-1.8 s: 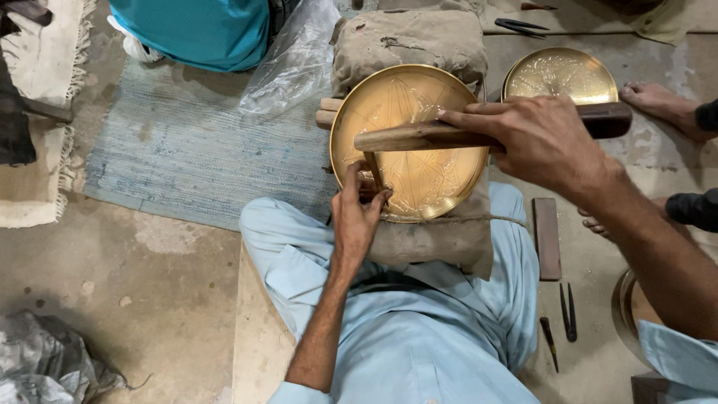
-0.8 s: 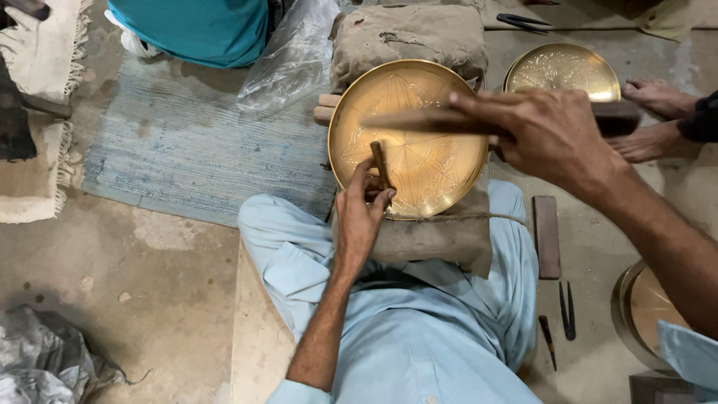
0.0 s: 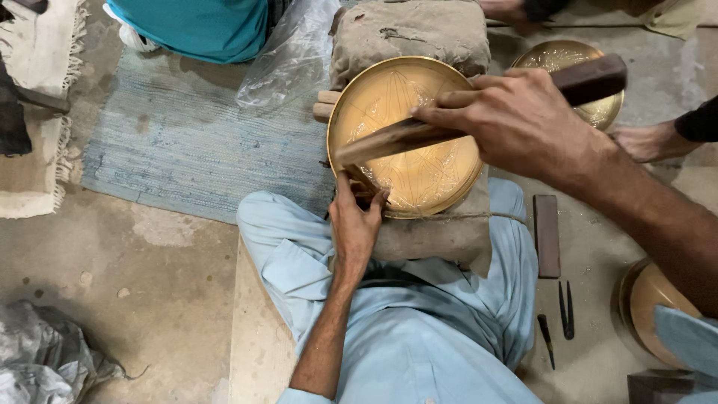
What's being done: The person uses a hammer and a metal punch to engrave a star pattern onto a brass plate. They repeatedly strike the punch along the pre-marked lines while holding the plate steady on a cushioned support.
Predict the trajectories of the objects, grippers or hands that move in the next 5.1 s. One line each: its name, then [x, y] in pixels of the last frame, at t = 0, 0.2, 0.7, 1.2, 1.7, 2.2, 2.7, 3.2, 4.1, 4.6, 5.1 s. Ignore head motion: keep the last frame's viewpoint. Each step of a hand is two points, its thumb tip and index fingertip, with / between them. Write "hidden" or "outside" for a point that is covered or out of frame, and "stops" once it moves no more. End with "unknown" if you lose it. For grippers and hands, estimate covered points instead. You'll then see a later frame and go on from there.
long wooden mallet stick: [482, 113] [441, 116] [461, 116] [471, 118] [508, 117] [500, 117] [509, 116] [522, 140] [516, 145] [459, 104] [450, 106]
metal punch: [362, 180] [362, 179] [361, 179] [367, 175] [375, 168] [380, 173] [384, 166] [398, 167] [372, 170] stops
left hand: [386, 189]/[357, 173] [386, 191]/[352, 173] [386, 192]/[354, 170] [389, 195]/[365, 173] [393, 191]/[373, 167] [394, 194]/[377, 166] [396, 191]/[379, 159] [402, 197]/[391, 158] [390, 193]/[366, 166] [391, 191]/[361, 165] [392, 191]/[360, 167]
right hand: [469, 118]/[414, 109] [457, 115]/[406, 99] [451, 112]/[400, 96] [480, 124]/[424, 108] [515, 122]/[460, 99] [489, 112]/[437, 102] [514, 138]/[475, 87] [506, 144]/[476, 117] [509, 148]/[477, 124] [484, 117]/[436, 81] [453, 97]/[397, 78]

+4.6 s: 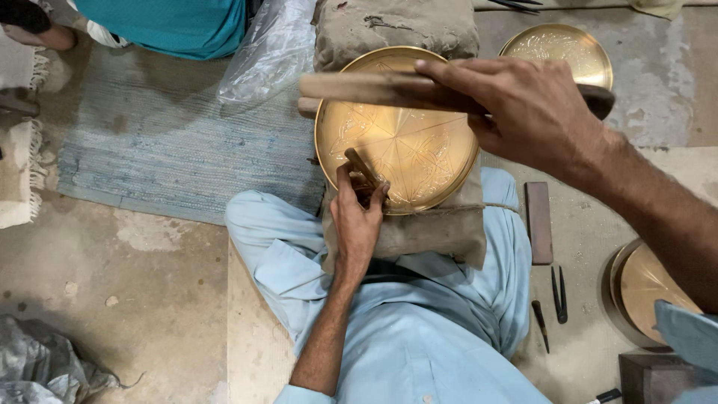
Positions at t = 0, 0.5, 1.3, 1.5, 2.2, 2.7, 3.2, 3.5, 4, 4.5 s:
long wooden mallet stick: [455, 93] [448, 95] [440, 94] [469, 94] [449, 269] [448, 300] [448, 300] [448, 300] [448, 300] [441, 290]
metal punch: [362, 167] [361, 168] [365, 167] [365, 170] [239, 209] [270, 207] [261, 214] [275, 204] [332, 151] [395, 137]
left hand: [386, 186]/[354, 160] [387, 185]/[353, 162] [390, 185]/[362, 165] [391, 187]/[362, 169] [271, 215]/[239, 205] [286, 210]/[282, 206] [266, 219]/[273, 209] [292, 209]/[284, 201] [355, 170]/[329, 138] [405, 169]/[394, 128]
right hand: [480, 106]/[430, 69] [450, 86]/[390, 68] [448, 91]/[399, 67] [459, 89]/[403, 77] [473, 289]/[429, 260] [459, 266]/[454, 260] [476, 163]/[478, 167] [484, 102]/[485, 94] [482, 226]/[480, 226] [448, 300]/[450, 288]

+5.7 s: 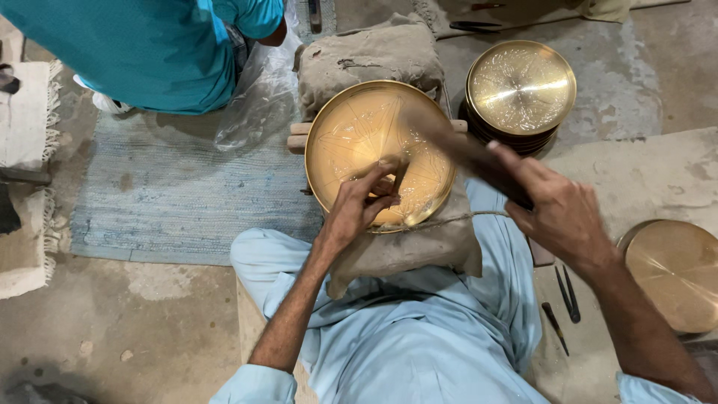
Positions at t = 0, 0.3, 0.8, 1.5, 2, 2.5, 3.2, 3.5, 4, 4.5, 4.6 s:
long wooden mallet stick: [494, 171] [506, 186] [504, 198] [505, 223] [511, 237] [513, 240] [516, 242] [489, 258] [484, 259] [503, 228] [504, 219]
metal punch: [399, 175] [405, 178] [414, 186] [423, 195] [423, 197] [423, 202] [422, 202] [420, 206] [417, 209] [371, 171] [370, 171]
left hand: [396, 201]/[395, 166] [398, 203]/[401, 167] [400, 208]/[413, 174] [401, 209]/[422, 184] [401, 212]/[423, 185] [401, 214]/[423, 190] [394, 210]/[418, 191] [391, 209]/[417, 193] [390, 214]/[417, 197] [381, 194]/[368, 156] [382, 196]/[365, 160]
right hand: [508, 202]/[499, 143] [514, 211]/[496, 157] [511, 225]/[509, 171] [510, 251]/[516, 200] [506, 258]/[516, 208] [502, 267]/[514, 217] [497, 269]/[511, 224] [490, 279]/[506, 230] [488, 288]/[496, 240] [503, 264]/[512, 210] [507, 254]/[511, 201]

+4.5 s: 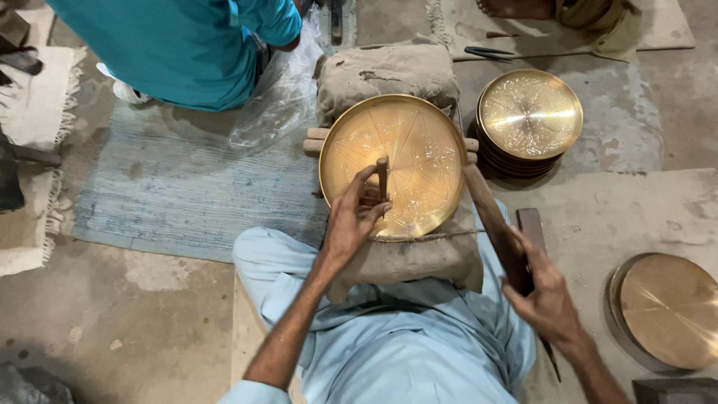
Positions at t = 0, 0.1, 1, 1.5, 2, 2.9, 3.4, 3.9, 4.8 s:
long wooden mallet stick: [507, 247] [509, 238] [481, 144] [501, 155] [483, 145] [426, 134] [417, 136] [423, 136] [486, 141]
metal punch: [383, 181] [381, 181] [385, 185] [381, 183] [374, 186] [363, 194] [362, 199] [360, 200] [381, 190]
left hand: [391, 204]/[381, 166] [391, 206]/[378, 170] [387, 207]/[381, 175] [389, 205]/[377, 175] [388, 206]/[368, 179] [386, 209]/[361, 193] [387, 209]/[360, 197] [387, 212]/[360, 200] [387, 209]/[373, 176]
right hand: [503, 283]/[516, 231] [508, 274]/[516, 222] [499, 176]/[477, 130] [493, 169]/[462, 133] [470, 161]/[432, 127] [438, 137]/[396, 123] [428, 135]/[387, 124] [430, 137]/[389, 124] [470, 159]/[440, 125]

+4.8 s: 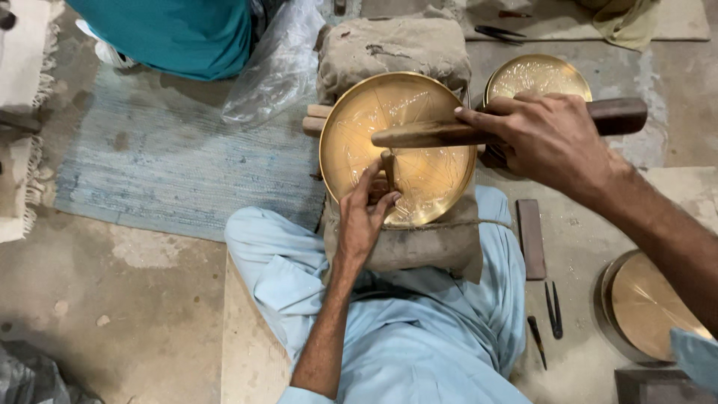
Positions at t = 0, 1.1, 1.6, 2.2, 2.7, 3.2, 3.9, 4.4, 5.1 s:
long wooden mallet stick: [509, 127] [500, 121] [482, 118] [501, 131] [526, 191] [532, 198] [539, 179] [531, 167] [541, 246]
metal punch: [389, 172] [377, 170] [376, 172] [384, 176] [433, 183] [428, 183] [402, 172] [411, 174] [440, 197]
left hand: [394, 192]/[382, 157] [394, 191]/[371, 162] [393, 192]/[371, 167] [400, 192]/[382, 169] [414, 205]/[432, 175] [416, 206]/[428, 171] [412, 201]/[401, 165] [410, 202]/[407, 165] [408, 211]/[437, 183]
right hand: [489, 145]/[461, 105] [488, 143]/[449, 107] [482, 137]/[441, 95] [488, 151]/[449, 115] [526, 211]/[517, 162] [529, 213]/[526, 172] [540, 189]/[508, 150] [530, 179]/[508, 134] [531, 246]/[550, 210]

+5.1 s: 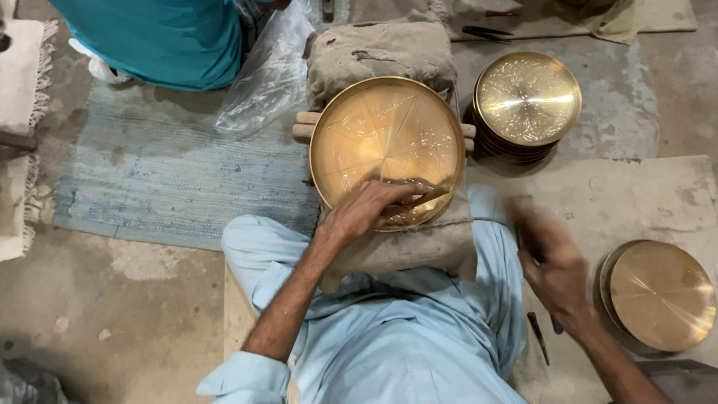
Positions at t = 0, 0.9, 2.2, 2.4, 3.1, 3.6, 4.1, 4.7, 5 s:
long wooden mallet stick: [531, 241] [501, 147] [465, 114] [461, 117] [411, 129] [418, 135] [515, 157] [539, 196] [526, 191]
metal punch: [427, 198] [358, 192] [363, 182] [363, 186] [359, 194] [360, 196] [397, 176] [420, 178] [420, 181]
left hand: [397, 212]/[423, 184] [380, 199]/[350, 184] [384, 198]/[367, 178] [383, 200]/[366, 182] [387, 203]/[367, 199] [390, 203]/[367, 202] [404, 200]/[389, 156] [411, 204]/[417, 169] [411, 204]/[419, 169]
right hand: [521, 241]/[537, 204] [490, 156]/[455, 134] [440, 122]/[399, 109] [431, 120]/[393, 112] [413, 139]/[372, 118] [422, 144]/[378, 120] [518, 164]/[489, 133] [546, 211]/[525, 170] [527, 206]/[522, 159]

